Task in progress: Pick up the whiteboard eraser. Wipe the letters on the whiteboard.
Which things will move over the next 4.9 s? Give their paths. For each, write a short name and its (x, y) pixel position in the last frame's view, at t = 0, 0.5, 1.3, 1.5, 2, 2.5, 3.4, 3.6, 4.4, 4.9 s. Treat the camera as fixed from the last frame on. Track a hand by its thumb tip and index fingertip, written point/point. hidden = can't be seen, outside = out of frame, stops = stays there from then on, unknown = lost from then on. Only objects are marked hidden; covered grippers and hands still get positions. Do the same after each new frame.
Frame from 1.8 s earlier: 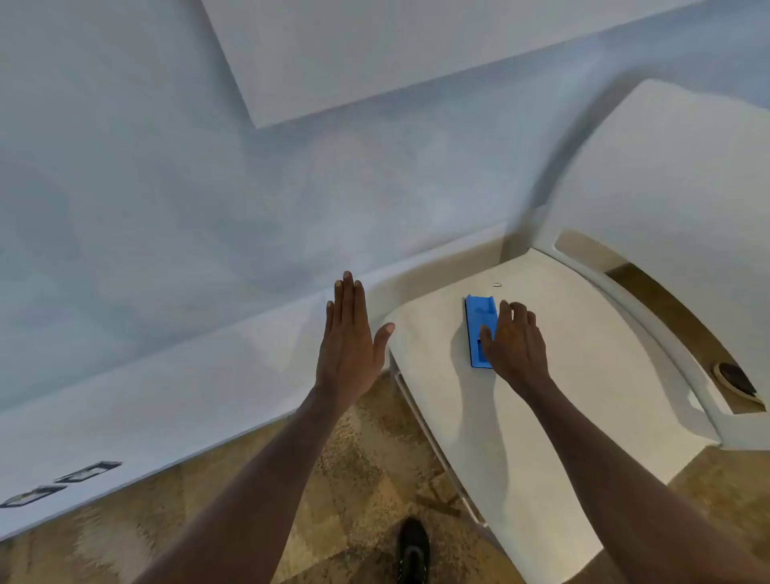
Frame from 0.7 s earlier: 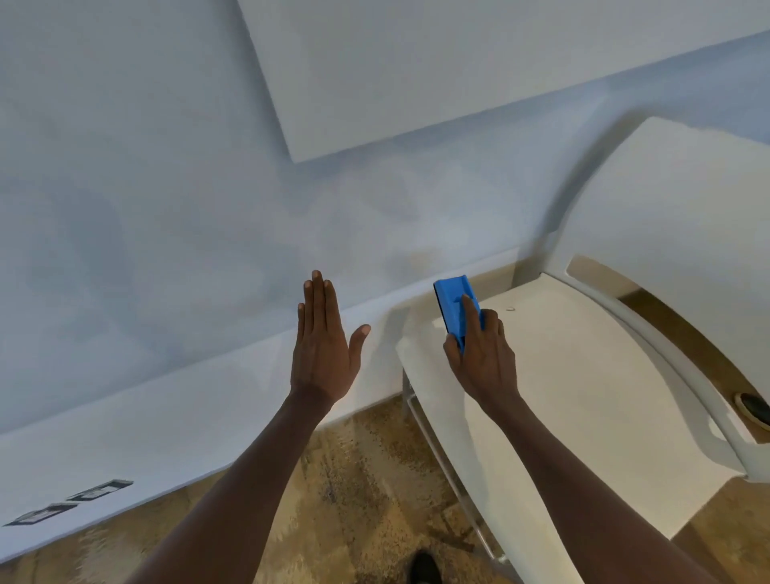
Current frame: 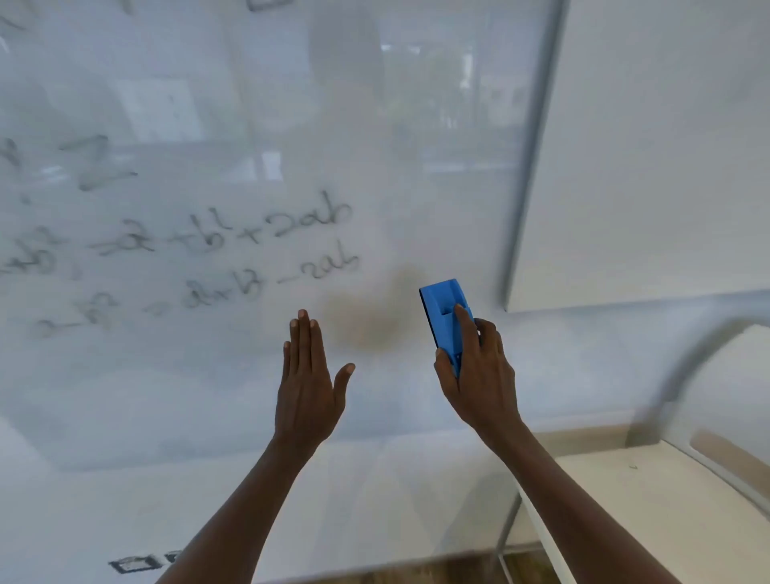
blue whiteboard eraser: (451, 325) (280, 255) (62, 87) (17, 45) outside outside outside outside outside outside
left hand: (349, 362)/(311, 323) (170, 322)/(119, 276) outside outside outside outside outside outside outside outside
right hand: (440, 354)/(459, 309) (273, 289)/(296, 234) (62, 127)/(91, 65) (20, 86)/(47, 20) outside outside outside outside outside outside

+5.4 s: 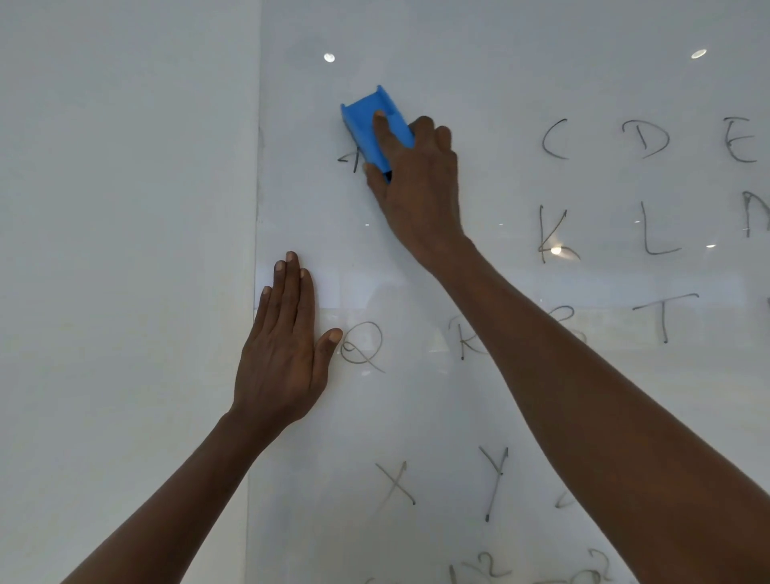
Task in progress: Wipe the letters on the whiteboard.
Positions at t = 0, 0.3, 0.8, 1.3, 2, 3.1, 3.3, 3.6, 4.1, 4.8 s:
blue whiteboard eraser: (380, 132) (339, 185) (401, 179) (451, 113) (347, 317) (442, 270) (488, 224) (491, 221) (433, 392) (503, 302)
left hand: (333, 321)/(299, 268) (330, 321)/(298, 268) (328, 324)/(297, 270) (329, 323)/(297, 270) (359, 368)/(287, 291) (379, 400)/(297, 301) (378, 399)/(295, 300) (376, 391)/(296, 300) (375, 391)/(298, 299) (373, 376)/(301, 291)
right hand: (375, 158)/(388, 103) (343, 213)/(342, 158) (411, 208)/(403, 155) (444, 138)/(462, 85) (365, 353)/(356, 303) (451, 294)/(452, 246) (492, 249)/(501, 201) (491, 248)/(502, 202) (438, 417)/(439, 371) (512, 325)/(509, 282)

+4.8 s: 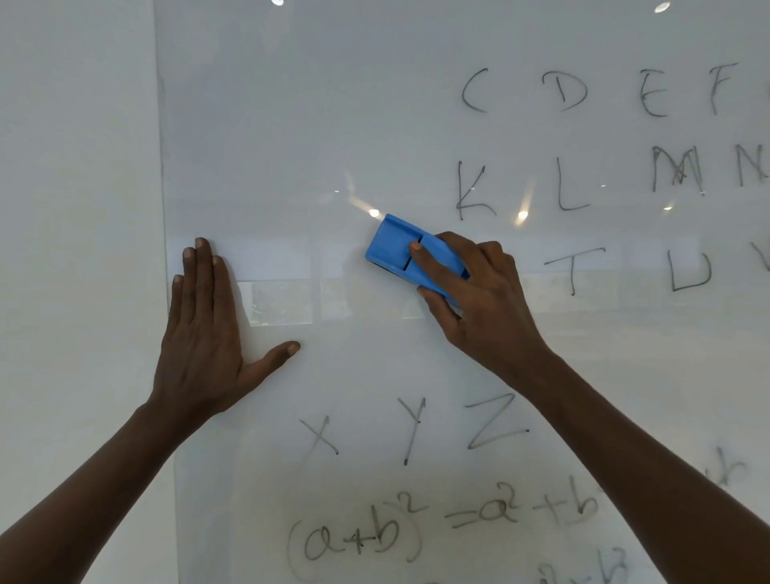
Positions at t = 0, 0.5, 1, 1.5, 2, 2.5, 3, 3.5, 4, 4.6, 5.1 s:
blue whiteboard eraser: (419, 260) (442, 172) (524, 63) (579, 64) (399, 238) (441, 305) (552, 190) (653, 111) (643, 202) (455, 251) (366, 293)
left hand: (294, 337)/(214, 254) (307, 277)/(230, 204) (305, 275)/(231, 206) (305, 272)/(232, 205) (300, 272)/(231, 210) (336, 294)/(269, 234) (339, 296)/(271, 234) (335, 297)/(271, 235) (337, 295)/(272, 232) (278, 307)/(224, 244) (276, 310)/(226, 247)
right hand: (427, 283)/(424, 240) (451, 194)/(448, 149) (520, 88)/(533, 36) (575, 85)/(599, 37) (407, 263)/(403, 217) (452, 328)/(447, 287) (557, 212)/(565, 165) (649, 135)/(671, 87) (634, 223)/(663, 182) (448, 272)/(465, 232) (374, 323)/(377, 278)

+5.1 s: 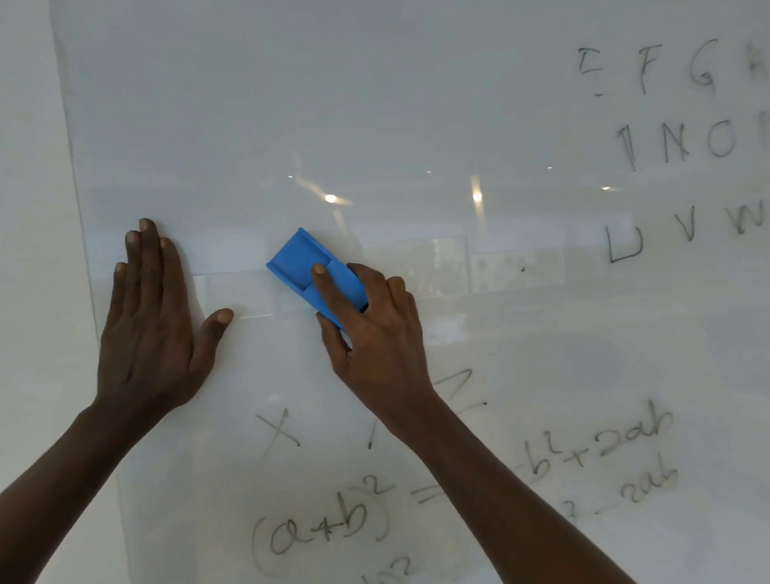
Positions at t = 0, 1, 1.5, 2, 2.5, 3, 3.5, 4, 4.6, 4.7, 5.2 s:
blue whiteboard eraser: (319, 278) (555, 236) (597, 166) (589, 161) (566, 100) (566, 77) (678, 42) (743, 73) (607, 146) (585, 168) (603, 195)
left hand: (221, 302)/(158, 235) (433, 237)/(368, 171) (434, 238)/(369, 171) (438, 239)/(371, 171) (444, 215)/(393, 149) (454, 218)/(394, 150) (450, 217)/(393, 149) (455, 217)/(396, 149) (460, 219)/(391, 153) (457, 219)/(390, 154) (444, 219)/(391, 152)
right hand: (329, 309)/(329, 262) (554, 258)/(567, 217) (594, 189)/(611, 147) (588, 183)/(605, 144) (562, 125)/(577, 80) (566, 102)/(575, 53) (675, 62)/(697, 15) (732, 85)/(766, 49) (601, 171)/(616, 128) (581, 193)/(593, 151) (606, 219)/(609, 177)

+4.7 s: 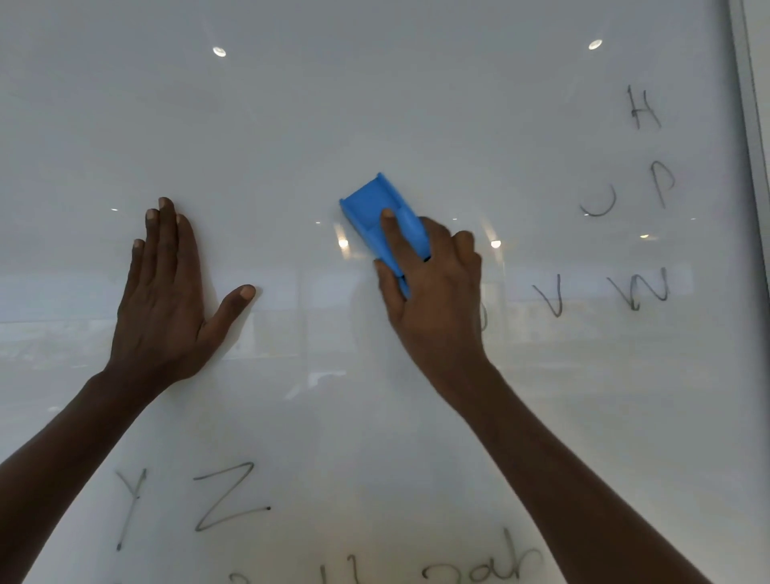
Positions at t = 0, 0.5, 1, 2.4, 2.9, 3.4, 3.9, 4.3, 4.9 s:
blue whiteboard eraser: (386, 231) (411, 263) (578, 201) (410, 331) (550, 287) (635, 275) (643, 215) (647, 123) (661, 74)
left hand: (246, 286)/(177, 217) (239, 285)/(176, 215) (239, 283)/(176, 215) (287, 282)/(250, 225) (362, 273)/(337, 219) (395, 273)/(346, 216) (412, 276)/(349, 215) stops
right hand: (385, 260)/(396, 212) (417, 290)/(416, 242) (570, 226)/(597, 177) (414, 360)/(418, 314) (549, 315)/(562, 267) (643, 302)/(649, 259) (663, 240)/(654, 201) (661, 147)/(655, 102) (669, 95)/(679, 44)

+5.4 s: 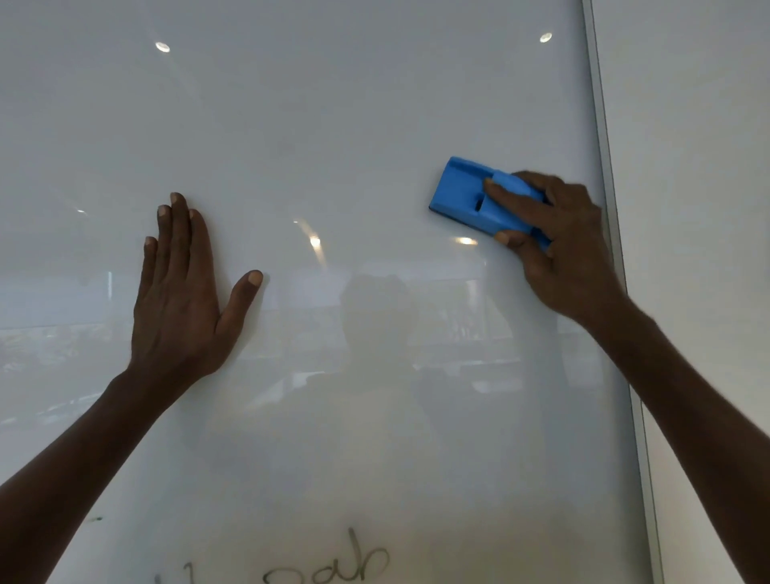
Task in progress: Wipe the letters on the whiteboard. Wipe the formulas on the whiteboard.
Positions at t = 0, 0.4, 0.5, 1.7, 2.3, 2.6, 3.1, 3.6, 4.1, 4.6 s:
blue whiteboard eraser: (490, 202) (454, 325) (454, 325) (485, 81) (218, 97) (15, 185) (124, 214) (303, 250) (203, 244) outside
left hand: (251, 270)/(185, 210) (251, 270)/(188, 211) (250, 270)/(188, 211) (197, 280)/(146, 209) (18, 299)/outside (6, 298)/outside (13, 300)/outside (19, 302)/outside outside outside
right hand: (503, 228)/(497, 183) (470, 351)/(455, 311) (471, 352)/(454, 312) (470, 98)/(504, 53) (200, 116)/(229, 70) (7, 213)/(23, 155) (125, 247)/(131, 192) (288, 274)/(320, 226) (180, 261)/(221, 219) outside

